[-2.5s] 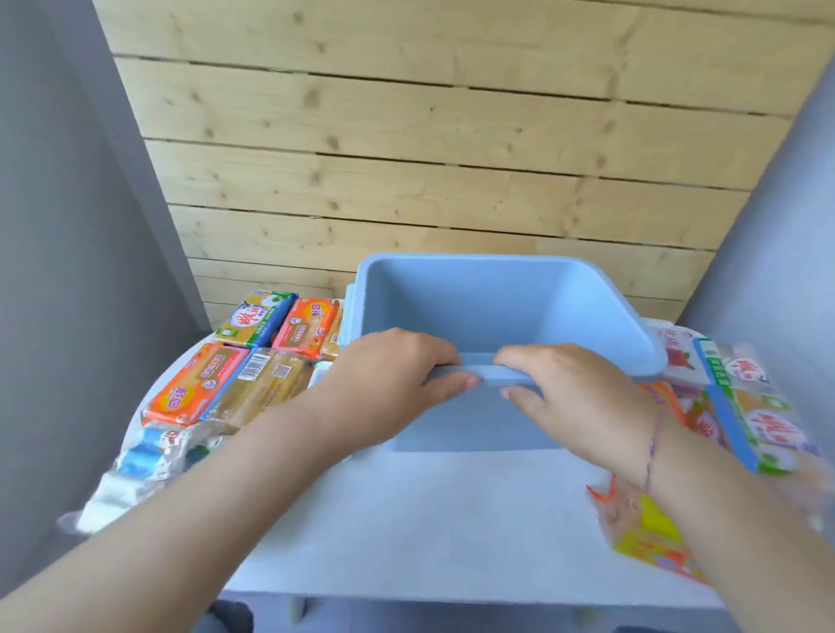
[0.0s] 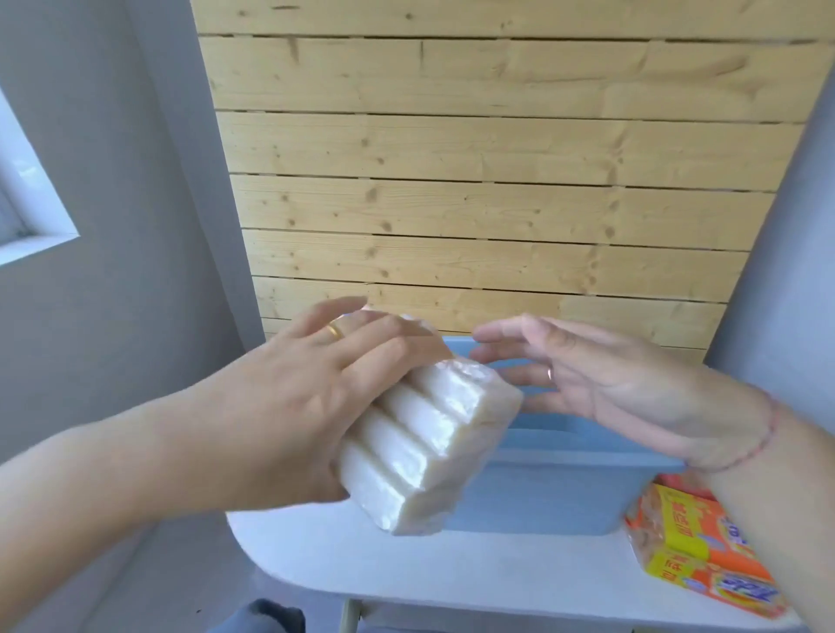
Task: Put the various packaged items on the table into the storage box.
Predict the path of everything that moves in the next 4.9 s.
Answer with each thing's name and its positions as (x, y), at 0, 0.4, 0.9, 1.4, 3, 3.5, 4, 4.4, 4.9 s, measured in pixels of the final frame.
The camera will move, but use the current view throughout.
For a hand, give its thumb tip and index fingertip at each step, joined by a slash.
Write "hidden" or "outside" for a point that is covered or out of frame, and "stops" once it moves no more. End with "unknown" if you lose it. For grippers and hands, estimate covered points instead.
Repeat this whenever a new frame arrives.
white soap multipack in clear wrap: (417, 431) (517, 386) (456, 420) stops
orange and yellow Tide pack: (705, 548) (705, 548) (705, 548) (705, 548) hidden (544, 394) (511, 425) (509, 424) (510, 418)
left hand: (377, 469)/(432, 348) (460, 364)/(519, 323) (405, 373)/(405, 335) (420, 362)/(406, 329) (427, 358)/(407, 331) stops
right hand: (523, 325)/(466, 341) (507, 332)/(482, 357) (452, 414)/(443, 418) (481, 456)/(474, 462) unknown

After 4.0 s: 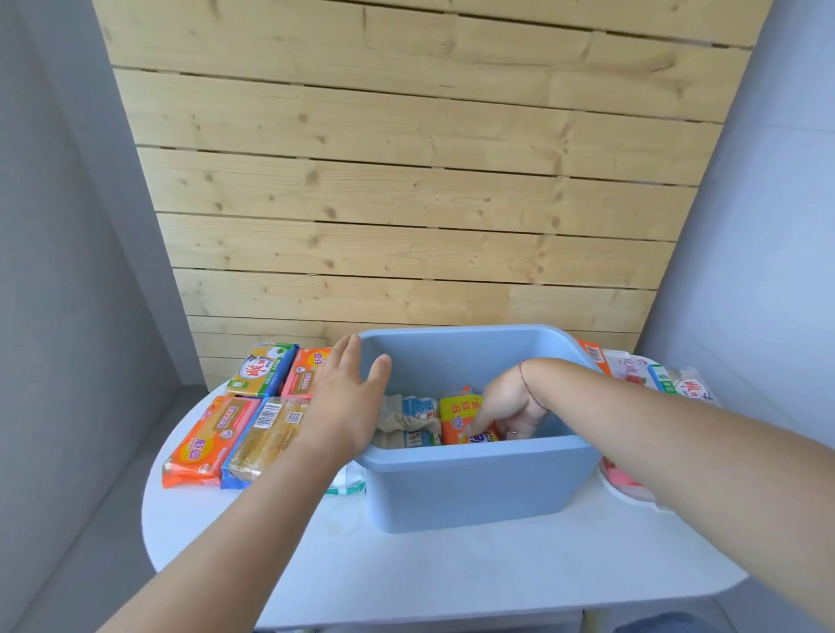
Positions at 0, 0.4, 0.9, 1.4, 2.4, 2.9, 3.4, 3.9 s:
blue, green and yellow soap pack: (736, 448) (736, 448) (736, 448) (717, 463) (511, 388) (523, 408) stops
orange-pink soap pack: (622, 474) (622, 474) (622, 474) (622, 474) (622, 474) (622, 474) (629, 463) (606, 302)
right hand: (473, 438)/(470, 450) (470, 414)/(490, 418) (698, 445)/(698, 424) (684, 453)/(715, 433) (500, 416)/(518, 358) (512, 382)/(532, 395) (587, 434)/(630, 401) (587, 286)/(584, 294)

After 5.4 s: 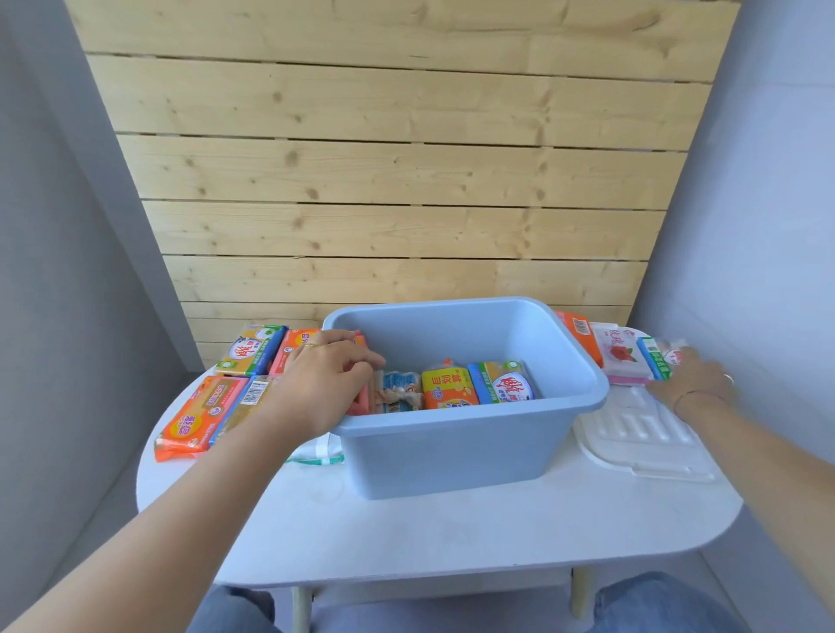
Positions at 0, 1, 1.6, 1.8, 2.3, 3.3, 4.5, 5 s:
orange-pink soap pack: (359, 378) hidden hidden (351, 363) stops
blue, green and yellow soap pack: (663, 358) (378, 363) (389, 369) (383, 358) stops
white and pink soap pack: (621, 354) (621, 354) (621, 353) (620, 348) (628, 350) (408, 351) (458, 375) (451, 381)
orange-pink soap pack: (582, 338) (582, 338) (582, 338) (582, 338) (582, 338) (582, 338) (576, 321) (523, 301)
left hand: (362, 359)/(390, 357) (353, 359)/(380, 323) (377, 350)/(392, 356) (490, 344)/(482, 322) (590, 406)/(606, 358) (409, 381)/(411, 373) (624, 392)/(608, 338) (484, 381)/(475, 389)
right hand: (647, 385)/(681, 363) (383, 377)/(381, 386) (608, 346)/(620, 328) (596, 372)/(628, 337) (619, 332)/(627, 348) (418, 392)/(421, 410) (558, 320)/(585, 325) (505, 296)/(502, 290)

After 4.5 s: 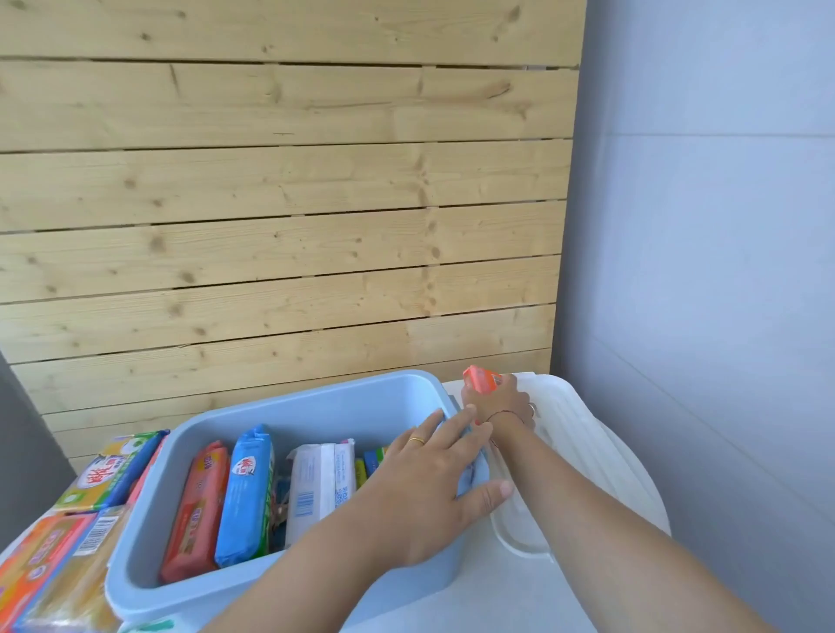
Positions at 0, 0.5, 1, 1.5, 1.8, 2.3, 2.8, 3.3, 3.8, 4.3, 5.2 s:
white and pink soap pack: (320, 489) (307, 502) (293, 517) (268, 513) (252, 511) (222, 508) stops
orange-pink soap pack: (481, 382) (368, 400) (319, 477) (316, 484) (278, 498) (233, 468) (230, 500) stops
white and green soap pack: (144, 612) (144, 612) (144, 612) (144, 612) (144, 612) (144, 612) (155, 607) (56, 584) outside (323, 468) (254, 499)
left hand: (506, 483)/(493, 413) (367, 482)/(367, 488) (314, 497)/(326, 477) (325, 485)/(339, 440) (310, 476)/(308, 455) (85, 449)/(106, 418) (211, 631)/(226, 503) (150, 603)/(152, 469) (173, 470)/(123, 338) (350, 504)/(329, 458) (111, 585)/(91, 554)
right hand: (468, 381)/(499, 381) (372, 382)/(372, 375) (350, 463)/(327, 469) (334, 458)/(315, 467) (307, 472)/(282, 484) (228, 501)/(303, 424) (223, 499)/(290, 428) (218, 502)/(281, 434) (215, 410)/(229, 448) (345, 417)/(348, 439) (345, 459)/(349, 477)

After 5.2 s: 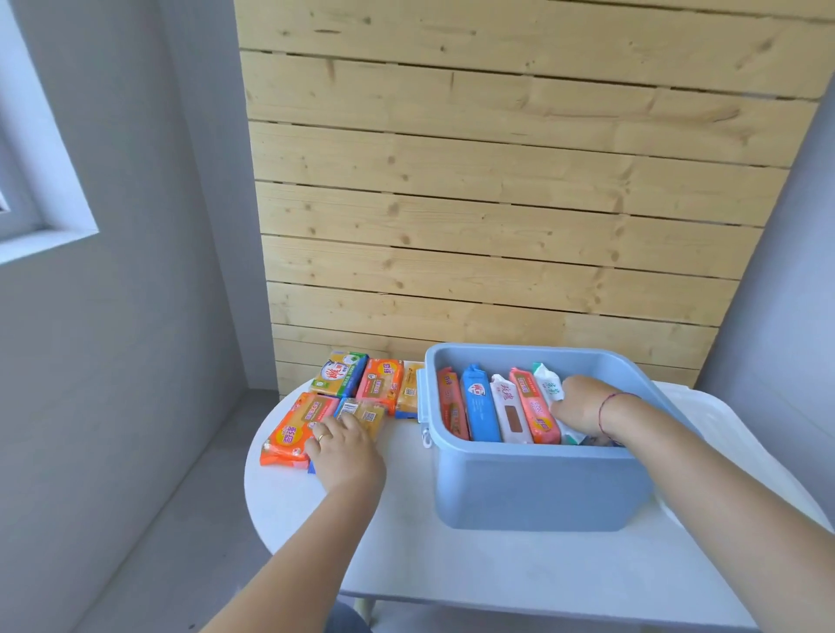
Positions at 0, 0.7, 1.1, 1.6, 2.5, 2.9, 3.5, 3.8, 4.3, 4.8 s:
white and green soap pack: (555, 398) (586, 382) stops
yellow soap pack with blue edge: (352, 428) (547, 337) (619, 403) (600, 411) (599, 434) (619, 430) (606, 417) stops
orange-pink soap pack: (298, 428) (298, 428) (298, 428) (298, 428) (425, 300) (640, 342) (608, 390) (620, 404) (641, 429) (641, 429)
blue, green and yellow soap pack: (339, 375) (339, 375) (339, 375) (339, 375) (339, 375) (339, 375) (339, 375) (339, 375) (344, 370) (343, 348)
left hand: (360, 446)/(345, 422) (539, 318)/(542, 344) (590, 364)/(600, 399) (375, 355)/(357, 337) (438, 311)/(417, 319) (625, 383)/(628, 384) (607, 421)/(603, 424) (474, 318)/(497, 312) (365, 382)/(332, 368) (352, 357)/(330, 355)
right hand: (560, 402)/(564, 416) (557, 345)/(542, 376) (580, 367)/(574, 392) (582, 384)/(590, 409) (535, 346)/(546, 344) (638, 331)/(644, 326) (619, 406)/(606, 394) (572, 372)/(566, 367) (475, 379)/(483, 368) (477, 374)/(482, 358)

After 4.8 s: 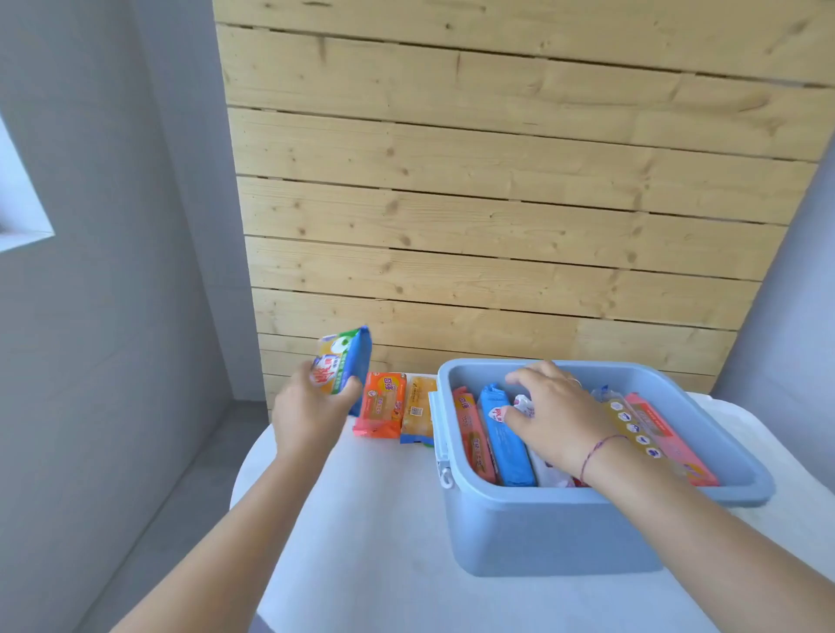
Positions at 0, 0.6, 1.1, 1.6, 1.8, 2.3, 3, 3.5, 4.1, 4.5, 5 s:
blue, green and yellow soap pack: (341, 367) (599, 393) (586, 413) (562, 452) (569, 452) (564, 461) (595, 466) (559, 472) (548, 474) (554, 478) (554, 478)
left hand: (351, 378)/(325, 375) (527, 396)/(531, 363) (556, 464)/(559, 409) (471, 414)/(507, 422) (489, 451)/(506, 435) (494, 423)/(512, 428) (516, 474)/(523, 402) (489, 429)/(512, 409) (540, 467)/(515, 405) (441, 353)/(451, 346) (393, 394)/(379, 380)
right hand: (498, 398)/(500, 378) (602, 386)/(591, 349) (581, 402)/(564, 357) (549, 467)/(513, 430) (562, 469)/(528, 441) (547, 471)/(542, 469) (599, 455)/(599, 459) (531, 476)/(537, 475) (595, 470)/(637, 478) (619, 427)/(633, 458) (460, 390)/(461, 367)

